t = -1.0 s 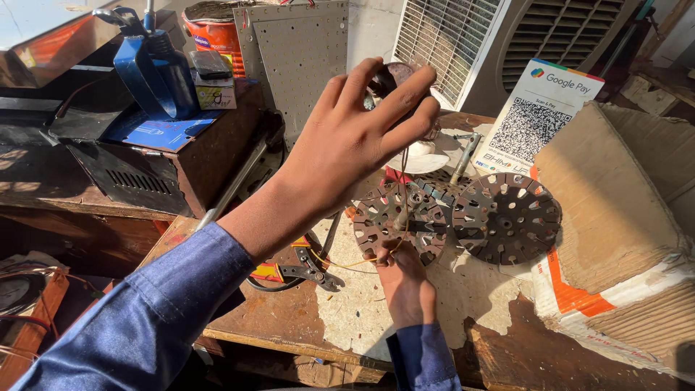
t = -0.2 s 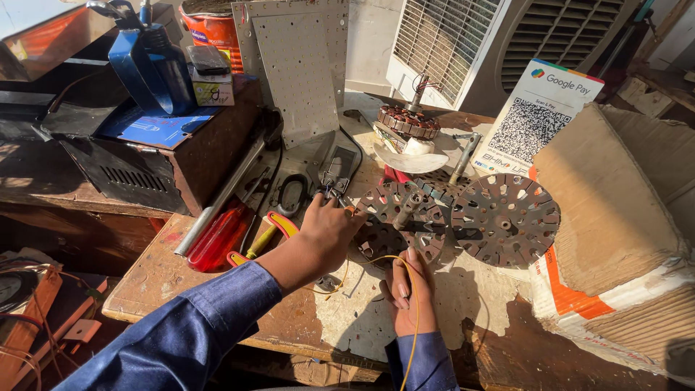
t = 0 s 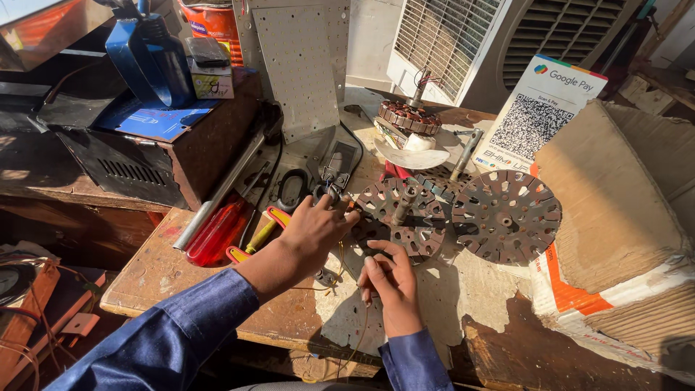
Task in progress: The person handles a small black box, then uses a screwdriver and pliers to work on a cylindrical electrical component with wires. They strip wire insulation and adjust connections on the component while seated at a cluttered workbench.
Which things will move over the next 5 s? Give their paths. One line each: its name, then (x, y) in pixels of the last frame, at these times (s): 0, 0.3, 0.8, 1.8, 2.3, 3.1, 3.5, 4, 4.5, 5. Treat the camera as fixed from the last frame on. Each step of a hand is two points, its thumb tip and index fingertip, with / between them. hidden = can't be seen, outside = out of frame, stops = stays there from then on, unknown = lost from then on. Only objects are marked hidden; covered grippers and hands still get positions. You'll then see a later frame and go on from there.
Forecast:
small round metal motor with yellow wires: (341, 211) (326, 216) stops
long beige test lead wire: (38, 342) (38, 342) (38, 342) (38, 342) outside outside outside outside (52, 376) (224, 355)
left hand: (329, 240)/(357, 212) (308, 246)/(314, 225) (292, 289)/(295, 267) (293, 273)/(291, 258) (116, 367)/(89, 351) outside outside outside outside (230, 358)/(230, 345)
right hand: (377, 262)/(371, 256) (354, 310)/(349, 302) (331, 390)/(334, 375) (415, 290)/(403, 286) (399, 271)/(400, 277) (398, 274)/(396, 282) (401, 275)/(398, 279) (390, 275)/(383, 261) (353, 263)/(342, 244) (345, 266)/(342, 236)

